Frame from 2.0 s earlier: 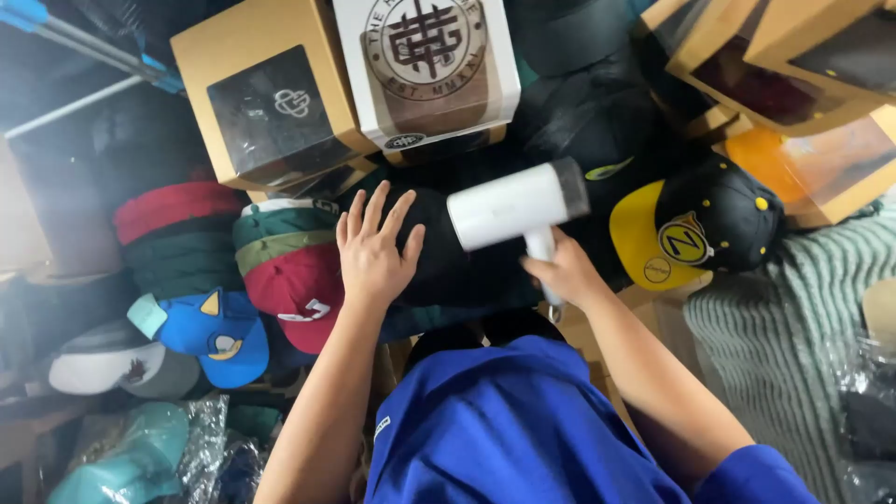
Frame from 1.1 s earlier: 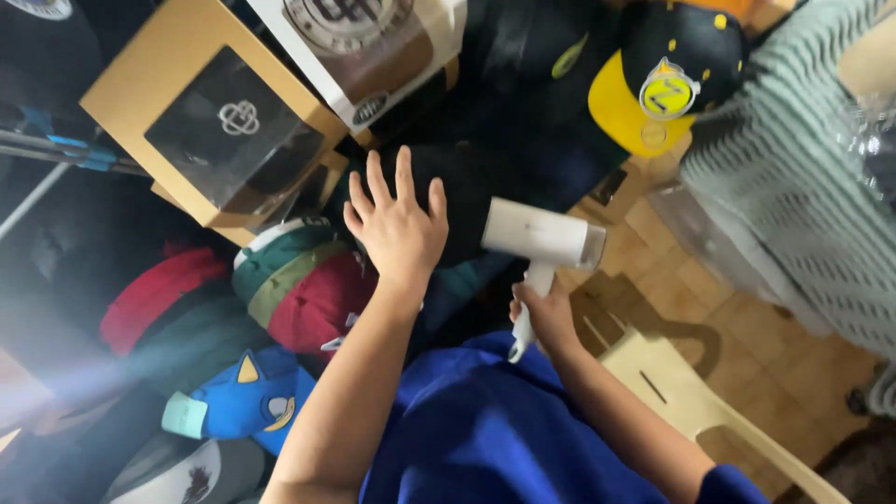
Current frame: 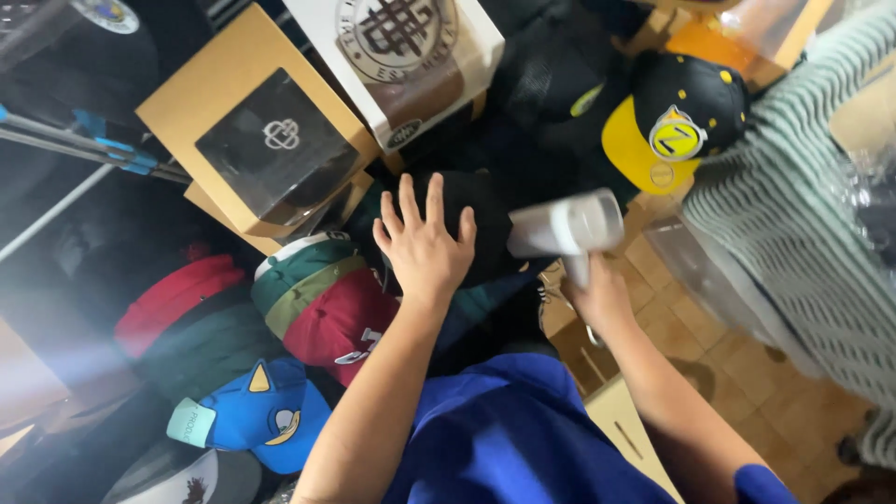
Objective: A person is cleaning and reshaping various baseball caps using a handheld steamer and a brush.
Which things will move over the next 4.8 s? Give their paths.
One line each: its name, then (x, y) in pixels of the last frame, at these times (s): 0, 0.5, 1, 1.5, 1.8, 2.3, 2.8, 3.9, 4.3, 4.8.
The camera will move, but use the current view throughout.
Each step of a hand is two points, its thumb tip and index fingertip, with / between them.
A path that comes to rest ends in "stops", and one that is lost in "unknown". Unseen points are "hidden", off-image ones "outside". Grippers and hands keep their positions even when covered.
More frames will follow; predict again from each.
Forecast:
white handheld steamer: (566, 228) (495, 134) (572, 161) (566, 173) stops
wooden brush: hidden hidden (489, 177) (489, 177) (489, 177) (514, 204) (534, 226) (397, 314) (561, 277) (466, 310)
black cap with orange lettering: (469, 224) (477, 217) (456, 235) (452, 242) (450, 255) (452, 248) (453, 244) (452, 236) (462, 243) (454, 243)
left hand: (466, 211)/(434, 176) (466, 210)/(438, 175) (444, 303)/(406, 307) (497, 277)/(493, 283) (426, 304)/(429, 305) (454, 306)/(450, 301) (442, 297)/(447, 291) (395, 303)/(447, 285) (443, 316)/(448, 306) (465, 321)/(467, 316)
right hand: (561, 281)/(582, 256) (518, 190)/(525, 149) (564, 208)/(577, 196) (549, 264)/(539, 270) (525, 233)/(521, 221) (532, 238)/(542, 223) (560, 254)/(553, 252) (439, 327)/(433, 314) (610, 296)/(613, 301) (532, 292)/(508, 304)

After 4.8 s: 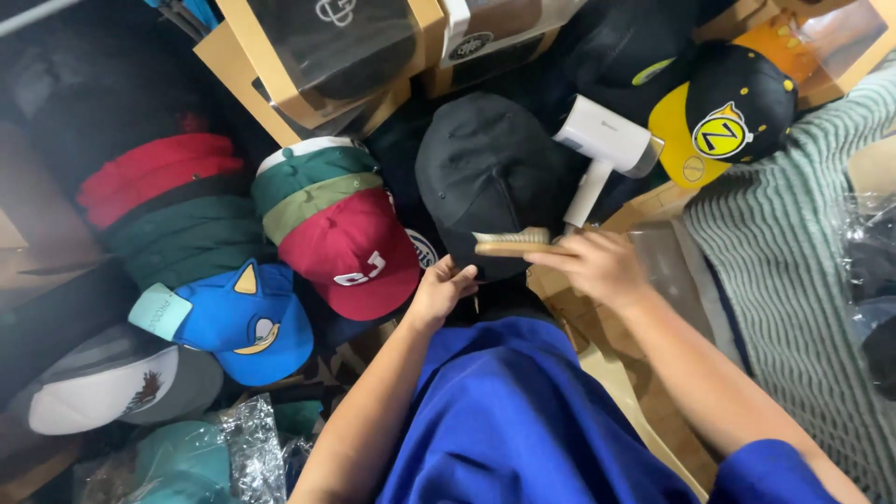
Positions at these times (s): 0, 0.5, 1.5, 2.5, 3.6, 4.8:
wooden brush: (510, 244) (564, 149) (529, 95) (397, 223) (574, 130) (555, 105)
black cap with orange lettering: (484, 182) (477, 186) (495, 184) (499, 207) (485, 186) (478, 187)
left hand: (476, 265)/(478, 261) (476, 265)/(476, 260) (484, 252)/(483, 250) (485, 242)/(472, 229) (485, 237)/(477, 233) (484, 244)/(478, 244)
right hand: (563, 247)/(535, 253) (569, 202)/(580, 174) (569, 123)/(565, 110) (422, 206)/(428, 193) (590, 163)/(580, 173) (562, 152)/(554, 129)

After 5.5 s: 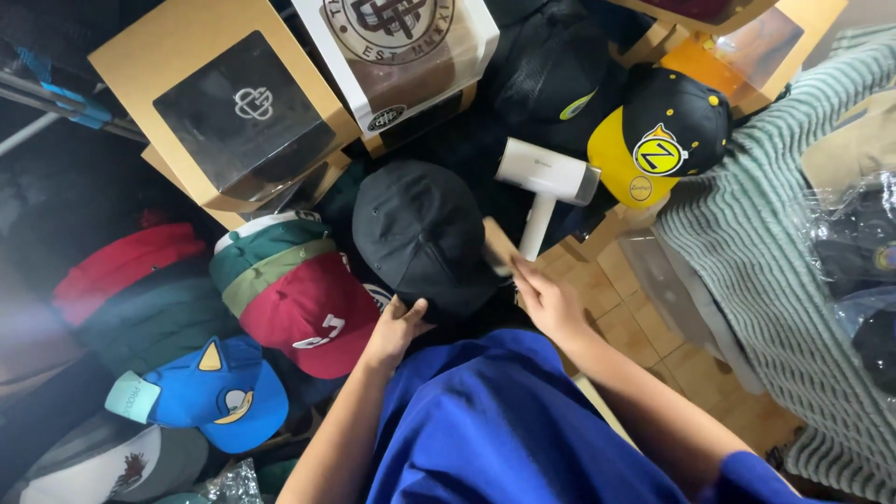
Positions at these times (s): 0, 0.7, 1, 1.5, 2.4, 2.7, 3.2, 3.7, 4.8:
wooden brush: (497, 245) (431, 311) (514, 209) (451, 172) stops
black cap with orange lettering: (423, 238) (419, 235) (425, 242) (428, 240) (464, 273) (509, 286) (459, 257) (500, 255) (455, 285)
left hand: (425, 298)/(419, 281) (443, 325)/(442, 311) (440, 315)/(436, 299) (382, 279)/(358, 260) (390, 318)/(382, 315) (445, 320)/(435, 323) (399, 290)/(401, 286) (434, 300)/(434, 307) (381, 298)/(394, 305)
right hand: (515, 279)/(512, 259) (487, 296)/(464, 315) (548, 239)/(539, 207) (488, 207)/(476, 181) (538, 196)/(526, 203) (537, 217)/(551, 228) (468, 186)/(463, 178) (509, 169)/(513, 178) (514, 263)/(486, 231)

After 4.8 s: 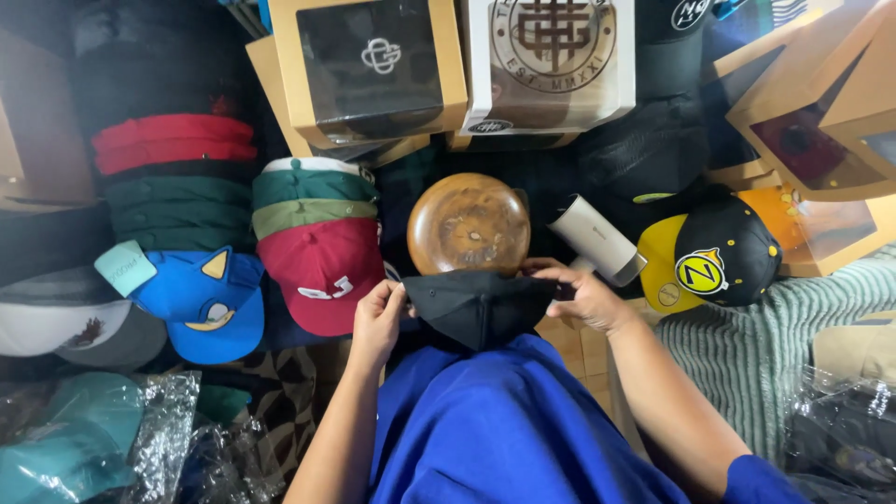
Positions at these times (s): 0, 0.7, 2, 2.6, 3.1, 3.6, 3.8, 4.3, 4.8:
black cap with orange lettering: (480, 307) (465, 300) (670, 168) (695, 3) (697, 27) stops
black cap with yellow brim: (708, 258) (708, 258) (708, 258) (708, 258) (708, 258) (688, 260) (683, 263) (670, 286) (486, 271)
left hand: (404, 284)/(413, 297) (404, 265)/(407, 268) (594, 142)/(587, 118) (715, 94)/(663, 74) (685, 158)/(669, 137) (680, 248)/(672, 214) (676, 256)/(661, 222) (724, 268)/(705, 223) (456, 266)/(442, 229)
right hand: (543, 314)/(529, 271) (531, 222)/(519, 233) (696, 224)/(713, 189) (703, 71)/(728, 54) (738, 180)/(723, 166) (695, 321)/(690, 317) (676, 304)/(667, 307) (659, 349)/(670, 332) (561, 257)/(550, 233)

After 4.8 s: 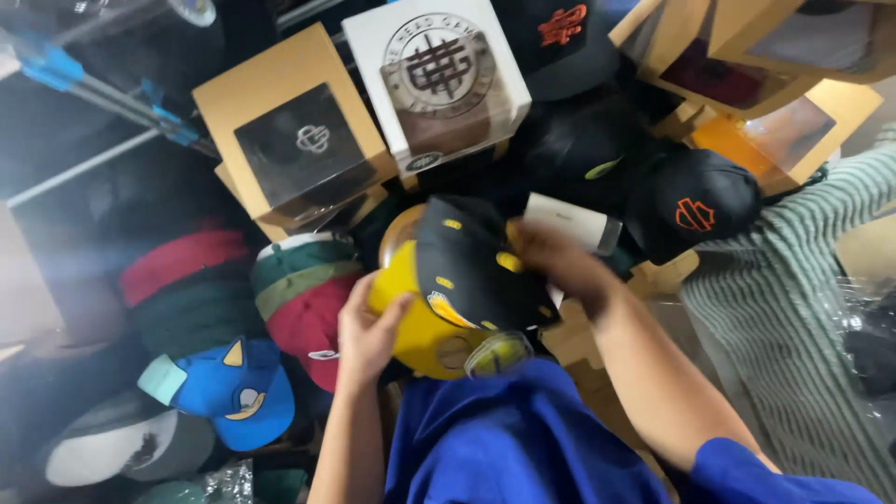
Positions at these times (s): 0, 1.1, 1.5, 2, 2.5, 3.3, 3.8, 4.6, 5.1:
wooden brush: (479, 223) (479, 223) (481, 226) (431, 292) (500, 231) (430, 186) (389, 207) (366, 238) (530, 271)
black cap with yellow brim: (459, 291) (440, 279) (435, 269) (430, 268) (435, 275) (440, 276) (445, 274) stops
left hand: (411, 294)/(391, 267) (431, 329)/(425, 336) (368, 252)/(373, 231) (370, 272)/(363, 253) (383, 297)/(373, 279) (428, 319)/(385, 294) (421, 321)/(384, 300) (427, 343)/(411, 327) (424, 330)/(413, 319)
right hand: (518, 255)/(502, 238) (487, 222)/(478, 215) (493, 275)/(487, 260) (481, 311)/(457, 292) (529, 262)/(521, 238) (466, 201)/(453, 183) (410, 210)/(413, 202) (357, 231)/(363, 226) (554, 296)/(548, 283)

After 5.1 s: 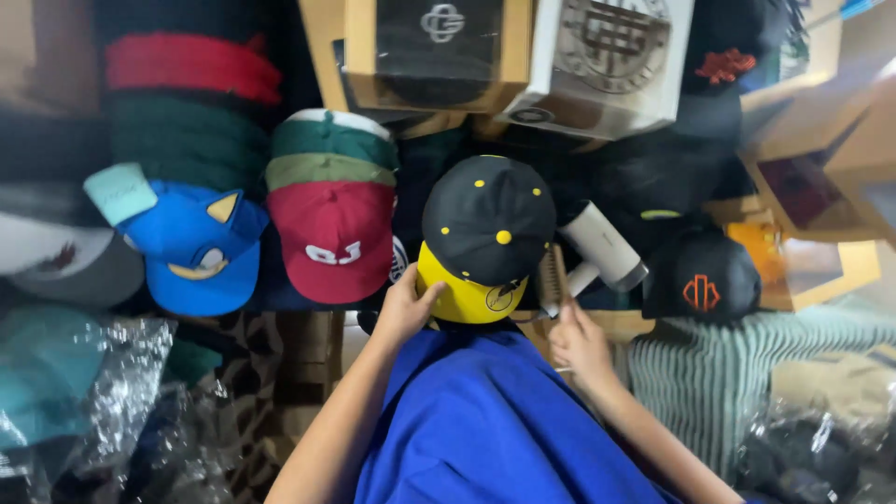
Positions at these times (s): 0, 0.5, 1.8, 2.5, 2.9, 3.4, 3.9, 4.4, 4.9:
wooden brush: (550, 274) (546, 273) (533, 323) (510, 167) (539, 155) (550, 245) (408, 239) (416, 224) (425, 247)
left hand: (441, 280)/(429, 264) (435, 264)/(424, 256) (421, 281)/(433, 270) stops
right hand: (567, 308)/(562, 293) (533, 318)/(543, 297) (535, 363)/(533, 361) (523, 214)/(524, 225) (549, 203)/(556, 175) (531, 283)/(550, 261) (425, 282)/(422, 267) (460, 278)/(438, 262) (476, 274)/(452, 268)

